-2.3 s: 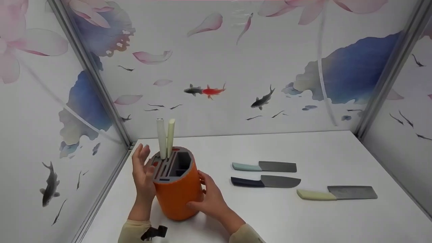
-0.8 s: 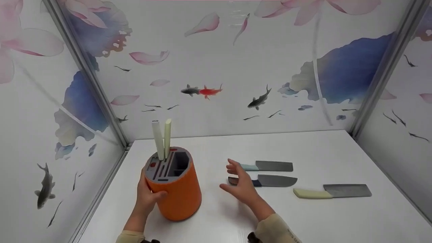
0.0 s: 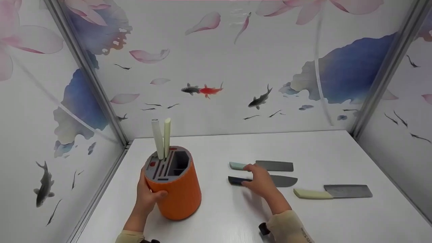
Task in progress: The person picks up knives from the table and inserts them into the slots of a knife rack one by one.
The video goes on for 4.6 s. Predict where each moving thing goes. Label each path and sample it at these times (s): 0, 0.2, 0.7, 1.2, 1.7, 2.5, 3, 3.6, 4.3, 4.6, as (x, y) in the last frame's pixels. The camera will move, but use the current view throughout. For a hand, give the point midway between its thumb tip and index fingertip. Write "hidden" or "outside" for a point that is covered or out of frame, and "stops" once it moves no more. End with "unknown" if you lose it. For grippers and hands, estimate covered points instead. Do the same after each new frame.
navy-handled knife: (273, 181) (273, 181) (264, 181) (264, 185) (261, 187) (226, 180) (241, 189) (240, 191) (238, 194) (238, 195)
left hand: (167, 173) (167, 173) (167, 174) (166, 173) (165, 174) (166, 173) (166, 174) (166, 172) (158, 169) (163, 172)
right hand: (245, 176) (243, 180) (241, 186) (238, 191) (237, 190) (227, 181) (241, 169) stops

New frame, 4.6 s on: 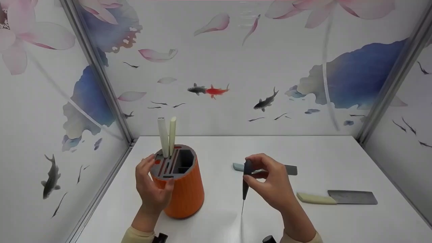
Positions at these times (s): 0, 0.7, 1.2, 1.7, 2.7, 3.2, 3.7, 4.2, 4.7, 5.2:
navy-handled knife: (245, 192) (242, 193) (241, 192) (240, 192) (239, 192) (235, 193) (209, 182) (182, 173) (165, 176) (138, 168)
left hand: (167, 169) (235, 178) (244, 186) (246, 187) (246, 188) (241, 189) (214, 174) (181, 161) (156, 164) (127, 164)
right hand: (248, 169) (243, 171) (241, 172) (241, 173) (240, 173) (247, 161) (218, 170) (200, 177) (196, 179) (195, 179)

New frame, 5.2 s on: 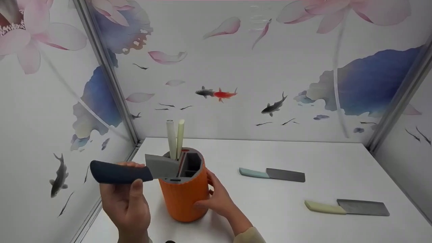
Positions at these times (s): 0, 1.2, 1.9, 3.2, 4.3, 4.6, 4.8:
navy-handled knife: (147, 171) (156, 166) (157, 156) (169, 149) stops
left hand: (137, 167) (154, 162) (159, 153) (171, 151) (162, 158) (167, 165) (171, 168)

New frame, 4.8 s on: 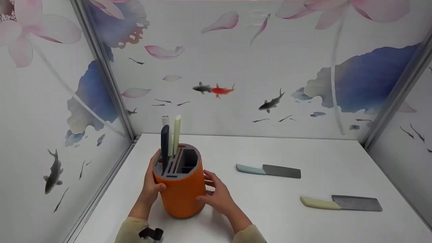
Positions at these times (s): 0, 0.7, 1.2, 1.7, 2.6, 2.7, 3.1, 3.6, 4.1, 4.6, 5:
right hand: (202, 182) (212, 177) (243, 173) (273, 178) (305, 196) (305, 197) (309, 200) (307, 200) (299, 195) (300, 196) (296, 194)

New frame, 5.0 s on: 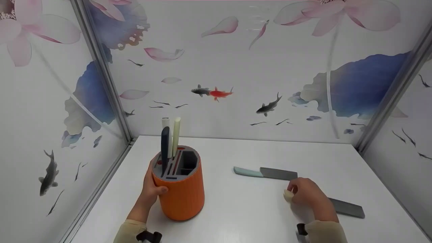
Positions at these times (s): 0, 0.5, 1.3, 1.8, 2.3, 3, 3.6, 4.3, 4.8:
cleaver with pale yellow handle: (335, 205) (331, 208) (289, 198) (281, 190) (274, 181) (267, 176) (260, 161) (236, 148) (213, 151)
right hand: (293, 196) (278, 192) (272, 182) (276, 175) (281, 166) (282, 164) (284, 151) (262, 140) (238, 150)

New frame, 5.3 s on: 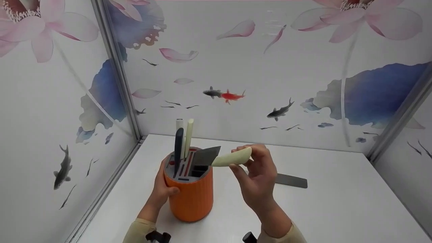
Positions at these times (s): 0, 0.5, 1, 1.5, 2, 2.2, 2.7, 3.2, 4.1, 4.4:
cleaver with pale yellow handle: (215, 159) (208, 159) (205, 158) (198, 159) (194, 157) (193, 157) (191, 147) stops
right hand: (239, 157) (227, 156) (221, 155) (208, 155) (199, 150) (197, 151) (202, 153) (217, 163) (258, 169) (258, 169)

